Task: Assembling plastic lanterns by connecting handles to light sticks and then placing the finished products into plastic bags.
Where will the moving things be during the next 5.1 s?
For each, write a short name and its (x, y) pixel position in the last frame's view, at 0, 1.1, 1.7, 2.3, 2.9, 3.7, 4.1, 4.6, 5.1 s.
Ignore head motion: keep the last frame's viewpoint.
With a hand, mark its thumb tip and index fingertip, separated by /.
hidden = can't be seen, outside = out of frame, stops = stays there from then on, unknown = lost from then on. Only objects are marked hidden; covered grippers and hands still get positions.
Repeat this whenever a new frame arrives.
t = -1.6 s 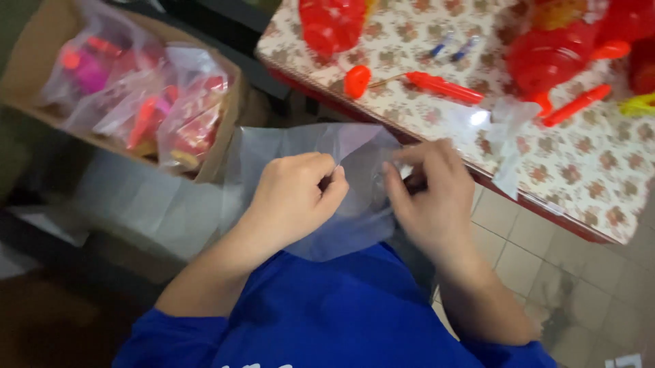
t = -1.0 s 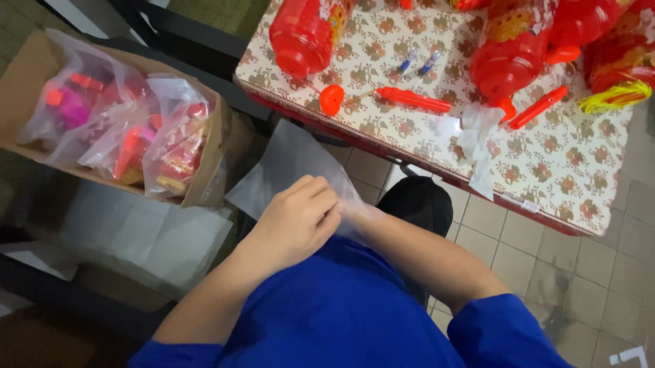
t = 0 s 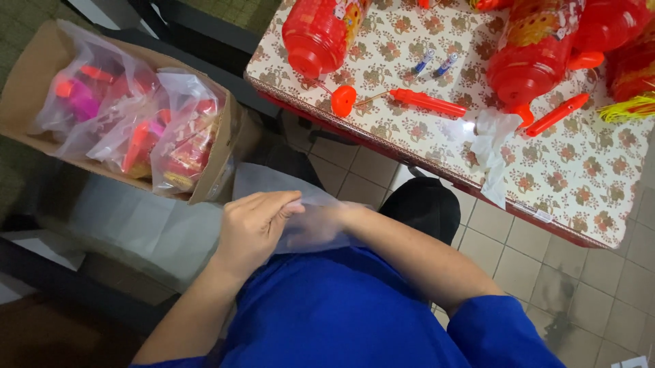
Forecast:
clear plastic bag: (292, 204) (287, 190) (289, 189) (278, 187) (274, 161) (312, 180) (324, 177) (329, 172) (331, 168)
red plastic lantern: (321, 29) (321, 29) (321, 29) (304, 42) (337, 86) (341, 148) (351, 148) (355, 144) (350, 132)
red stick handle: (428, 103) (428, 103) (428, 103) (428, 103) (428, 103) (428, 103) (428, 103) (459, 89) (427, 113)
crumpled white tissue: (494, 148) (494, 148) (494, 148) (494, 148) (494, 148) (494, 148) (494, 148) (473, 165) (421, 195)
left hand: (300, 204)/(303, 197) (240, 179)/(242, 171) (242, 174)/(243, 167) (232, 171)/(234, 165) (227, 142)/(232, 137) (310, 170)/(303, 132) (339, 188)/(320, 119) (341, 188)/(318, 118) (348, 181)/(308, 107)
right hand: (284, 244)/(278, 229) (303, 287)/(283, 264) (389, 218)/(364, 213) (285, 12)/outside (375, 147)/(364, 57) (365, 185)/(333, 114) (375, 177)/(358, 99) (451, 95)/(464, 87) (422, 111)/(427, 98)

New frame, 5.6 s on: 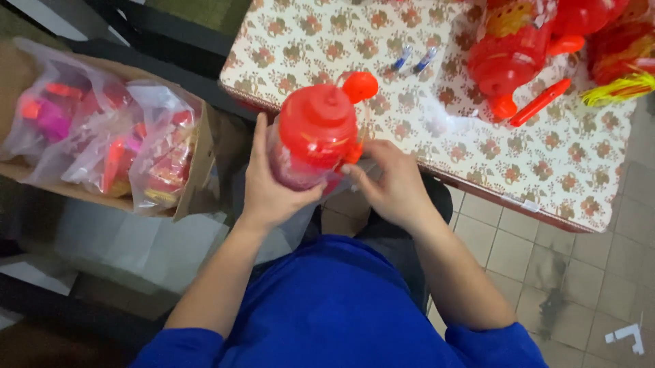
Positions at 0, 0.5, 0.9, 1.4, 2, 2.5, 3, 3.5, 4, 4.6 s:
clear plastic bag: (302, 174) (295, 207) (286, 180) (305, 190) (311, 223) (318, 202) (265, 217) (274, 187) (275, 170) (262, 203)
red plastic lantern: (313, 135) (275, 155) (292, 171) (301, 208) (328, 216) (290, 193) (274, 248) (264, 217) (262, 207) (263, 227)
red stick handle: (352, 155) (329, 189) (359, 206) (358, 220) (368, 208) (326, 205) (283, 202) (290, 187) (281, 169) hidden
left hand: (327, 187)/(258, 117) (330, 218)/(212, 144) (332, 212)/(202, 166) (321, 222)/(203, 170) (287, 175)/(295, 182) (255, 139)/(256, 163) (148, 175)/(160, 190) (229, 189)/(221, 162) (194, 180)/(207, 182) (161, 204)/(170, 204)
right hand: (339, 170)/(346, 156) (323, 199)/(328, 175) (368, 188)/(388, 138) (373, 208)/(417, 131) (374, 193)/(356, 165) (356, 237)/(349, 219) (363, 208)/(375, 201) (331, 170)/(342, 136) (381, 162)/(387, 134) (328, 181)/(325, 186)

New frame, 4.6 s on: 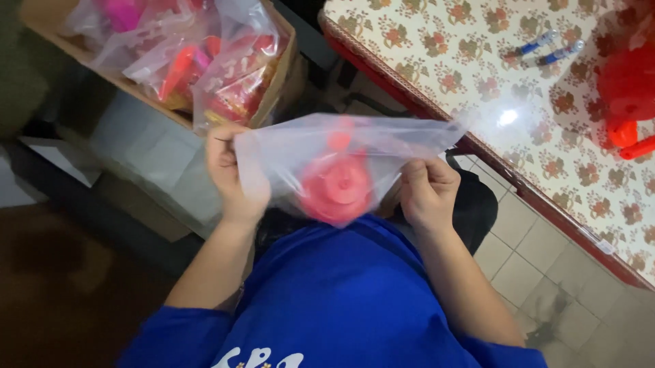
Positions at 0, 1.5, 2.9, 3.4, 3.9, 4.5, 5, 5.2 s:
clear plastic bag: (338, 164) (348, 158) (363, 199) (330, 180) (162, 25) (210, 41) (222, 67) (177, 73)
red plastic lantern: (336, 190) (346, 199) (368, 206) (336, 184) (156, 21) (221, 34) (229, 57) (212, 66)
left hand: (241, 134)/(248, 137) (265, 152)/(273, 186) (328, 244)/(320, 184) (284, 187)/(288, 165) (78, 14)/outside outside (231, 35)/(214, 34) (228, 37)/(215, 36)
right hand: (407, 160)/(402, 164) (421, 171)/(412, 185) (411, 170)/(401, 197) (383, 137)/(371, 164) (334, 135)/(324, 138) (333, 151)/(327, 147) (360, 161)/(356, 154) (401, 166)/(399, 160)

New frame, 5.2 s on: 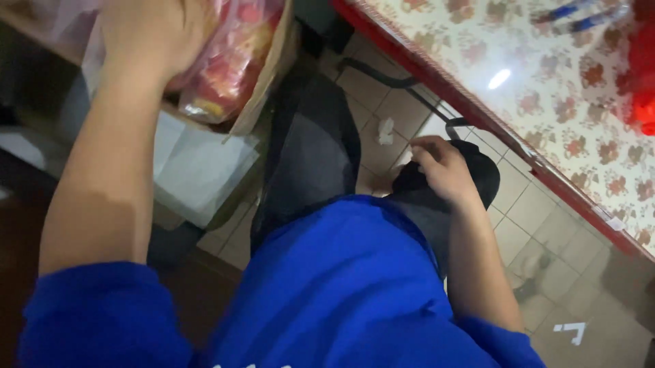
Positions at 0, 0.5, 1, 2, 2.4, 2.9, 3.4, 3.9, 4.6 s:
clear plastic bag: (154, 46) outside stops
red plastic lantern: (194, 36) (155, 9) stops
red stick handle: hidden hidden hidden hidden hidden (612, 124) (558, 153) (504, 159) (476, 162)
red handle cap with wire: hidden hidden hidden hidden hidden hidden (547, 128) (506, 125) (473, 122)
left hand: (215, 1)/outside (273, 43)/outside (451, 106)/(468, 85) outside outside outside outside (479, 33)/outside (474, 134)/(484, 123)
right hand: (414, 148)/(410, 140) (464, 152)/(457, 135) outside (639, 191)/(652, 154) (651, 192)/(648, 173) (595, 139)/(617, 105) (537, 162)/(563, 131) (511, 178)/(492, 153) (491, 168)/(461, 182)

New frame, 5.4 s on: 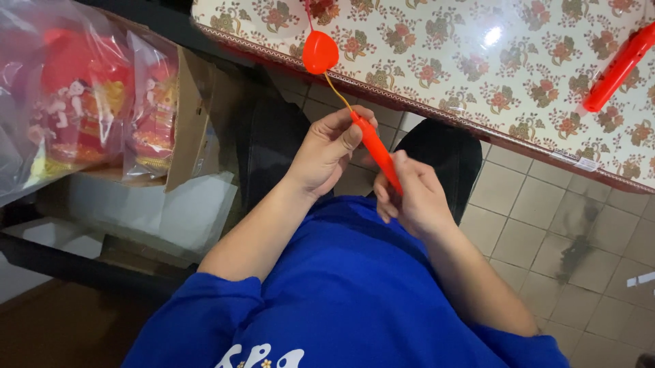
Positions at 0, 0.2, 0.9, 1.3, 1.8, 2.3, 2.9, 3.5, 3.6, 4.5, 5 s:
red stick handle: (378, 151) (381, 149) (378, 155) (381, 152) (382, 150) (385, 137) (432, 123) (438, 124) (437, 124) (455, 129) (413, 156)
red handle cap with wire: (356, 118) (356, 118) (359, 123) (361, 122) (362, 120) (368, 107) (384, 70) (403, 72) stops
blue and white battery: outside outside outside outside outside outside outside outside outside (424, 74) (416, 158)
left hand: (361, 129)/(368, 113) (361, 128)/(369, 112) (369, 138)/(373, 115) (368, 135)/(375, 115) (369, 131)/(377, 112) (375, 120)/(384, 98) (394, 72)/(389, 75) (396, 79)/(380, 78) (390, 79)/(372, 75) outside (422, 165)/(433, 146)
right hand: (395, 149)/(372, 174) (385, 160)/(375, 153) (370, 177)/(372, 166) (378, 167)/(373, 159) (385, 162)/(377, 150) (403, 144)/(384, 134) (423, 129)/(436, 107) (430, 129)/(441, 109) (428, 130)/(439, 109) (444, 143)/(454, 125) (404, 162)/(412, 143)

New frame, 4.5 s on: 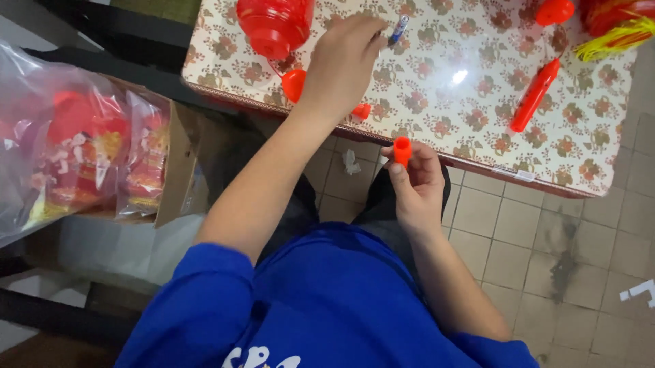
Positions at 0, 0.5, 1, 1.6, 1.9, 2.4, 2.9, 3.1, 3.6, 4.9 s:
red stick handle: (402, 153) (371, 178) (356, 177) (339, 177) (323, 180) (307, 179) (318, 186) (318, 187) (334, 193) (345, 179)
red handle cap with wire: (361, 110) (361, 110) (361, 110) (361, 110) (361, 110) (361, 110) (361, 110) (361, 110) (361, 110) (328, 151)
blue and white battery: (365, 115) (362, 175) hidden hidden hidden hidden hidden hidden hidden hidden
blue and white battery: (397, 31) (397, 31) (397, 31) (397, 31) (397, 31) (380, 96) (333, 189) (333, 188) (346, 192) (335, 162)
left hand: (378, 44)/(386, 36) (363, 178)/(369, 163) (368, 181)/(372, 169) (347, 200)/(348, 163) (325, 192)/(331, 175) (303, 184)/(310, 171) (316, 188)/(324, 178) (316, 190)/(325, 179) (332, 196)/(340, 185) (325, 147)/(316, 124)
right hand: (395, 165)/(402, 151) (363, 183)/(369, 168) (361, 187)/(369, 171) (333, 189)/(340, 171) (367, 113)/(380, 86) (356, 100)/(359, 100) (315, 196)/(315, 184) (316, 195)/(314, 185) (330, 206)/(324, 172) (342, 186)/(339, 177)

